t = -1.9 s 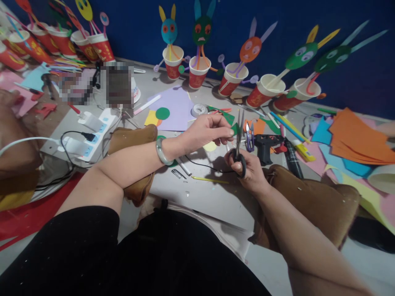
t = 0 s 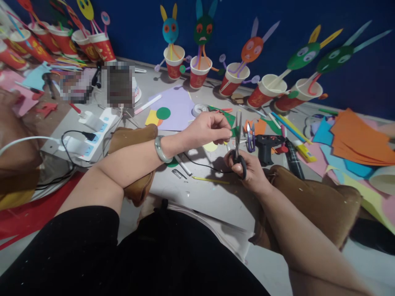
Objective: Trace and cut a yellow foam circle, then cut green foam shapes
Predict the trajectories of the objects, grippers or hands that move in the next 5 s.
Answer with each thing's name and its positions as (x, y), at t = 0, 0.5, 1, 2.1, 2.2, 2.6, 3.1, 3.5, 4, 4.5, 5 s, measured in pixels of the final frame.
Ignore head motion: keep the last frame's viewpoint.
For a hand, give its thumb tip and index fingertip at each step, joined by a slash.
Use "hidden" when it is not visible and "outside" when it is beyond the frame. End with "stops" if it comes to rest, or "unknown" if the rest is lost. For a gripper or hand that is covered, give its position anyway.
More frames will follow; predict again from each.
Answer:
left hand: (232, 133)/(226, 134) (234, 134)/(225, 133) (232, 131)/(226, 131) (231, 131)/(225, 131) (230, 130)/(225, 131) (231, 133)/(225, 133) (231, 132)/(224, 132) (244, 105)/(228, 129) (242, 137)/(224, 136) (237, 137)/(222, 136) (239, 134)/(223, 133)

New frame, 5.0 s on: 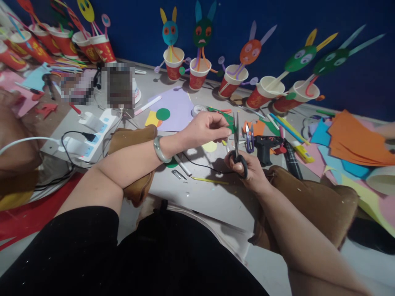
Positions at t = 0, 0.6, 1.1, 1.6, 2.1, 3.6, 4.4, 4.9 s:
black-handled scissors: (237, 146) (236, 146) (243, 145) (243, 144) (248, 141) (250, 141) (237, 146) (236, 146)
small green foam piece: (233, 130) (233, 131) (224, 124) (225, 126) (228, 138) (236, 138) (235, 133) (234, 133)
left hand: (238, 135)/(222, 134) (237, 136)/(222, 135) (225, 122)/(227, 131) (227, 126)/(228, 132) (227, 143)/(220, 147) (239, 142)/(227, 143) (236, 136)/(226, 139) (236, 135)/(225, 138)
right hand: (231, 165)/(235, 168) (232, 166)/(235, 168) (240, 158)/(235, 165) (240, 158)/(231, 164) (234, 158)/(233, 160) (236, 160)/(232, 158) (231, 166)/(226, 164) (232, 166)/(228, 165)

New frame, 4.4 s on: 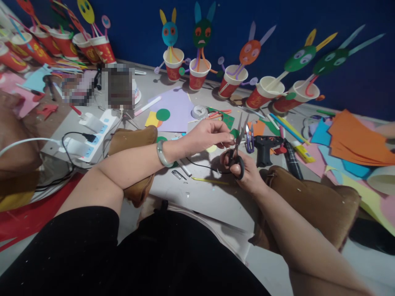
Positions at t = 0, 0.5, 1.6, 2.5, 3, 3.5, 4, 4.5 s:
right hand: (231, 166)/(226, 164) (232, 167)/(228, 166) (233, 167)/(231, 167) stops

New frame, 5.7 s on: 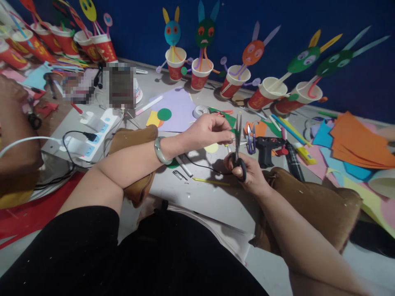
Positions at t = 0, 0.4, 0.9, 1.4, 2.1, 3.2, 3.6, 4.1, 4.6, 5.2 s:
black-handled scissors: (238, 149) (238, 149) (238, 149) (237, 149) (237, 150) (237, 149) (236, 149) (236, 149) (246, 142) (256, 141)
small green foam piece: (235, 133) (235, 133) (234, 132) (234, 132) (234, 134) (233, 134) (233, 132) (232, 131) (229, 129) (234, 150)
left hand: (243, 139)/(225, 139) (235, 138)/(227, 140) (235, 139)/(226, 139) (236, 137)/(226, 138) (232, 138)/(226, 140) (230, 137)/(225, 139) (229, 134)/(225, 136) (228, 129)/(227, 133) (228, 125)/(225, 132) (231, 148)/(228, 154)
right hand: (232, 170)/(232, 169) (233, 170)/(233, 170) (233, 170)/(234, 171) (233, 170)/(233, 170) (233, 170)/(234, 170) (233, 170)/(233, 171) (233, 170)/(233, 171) (234, 170)/(233, 170) (235, 156)/(237, 166) (226, 156)/(235, 158)

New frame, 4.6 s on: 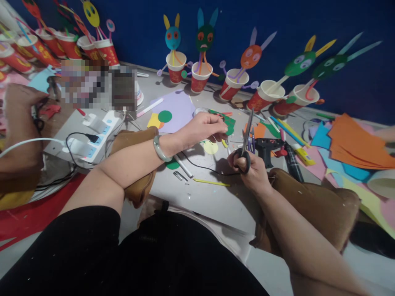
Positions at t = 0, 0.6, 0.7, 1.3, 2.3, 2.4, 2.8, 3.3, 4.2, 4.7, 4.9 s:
black-handled scissors: (245, 143) (255, 142) (255, 143) (254, 143) (237, 148) stops
small green foam piece: (228, 131) (234, 151) (233, 152) (231, 155) (235, 132) (235, 133) (236, 140) (236, 133) (235, 136) stops
left hand: (228, 127)/(224, 134) (231, 149)/(227, 155) (230, 150)/(228, 156) (228, 156)/(225, 157) (237, 130)/(230, 136) (240, 131)/(231, 138) (245, 145)/(228, 146) (248, 133)/(230, 140) (246, 141)/(228, 145) (242, 139)/(227, 145) (240, 138)/(228, 145)
right hand: (235, 156)/(237, 167) (226, 157)/(235, 159) (227, 157)/(235, 158) (229, 157)/(234, 160) (232, 166)/(228, 168) (231, 167)/(228, 168) (233, 166)/(228, 167) (232, 167)/(225, 168) (233, 167)/(228, 168) stops

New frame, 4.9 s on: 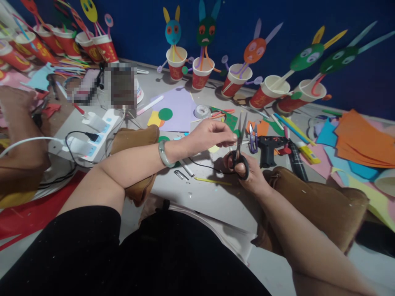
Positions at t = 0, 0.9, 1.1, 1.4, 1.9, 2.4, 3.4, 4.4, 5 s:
left hand: (243, 136)/(230, 143) (244, 133)/(228, 140) (243, 131)/(228, 139) (245, 134)/(229, 142) (250, 138)/(233, 143) (252, 138)/(233, 144) (247, 138)/(231, 143) (237, 138)/(227, 143) (240, 136)/(226, 141)
right hand: (236, 164)/(232, 167) (248, 163)/(230, 167) (245, 164)/(230, 168) (238, 168)/(228, 168) stops

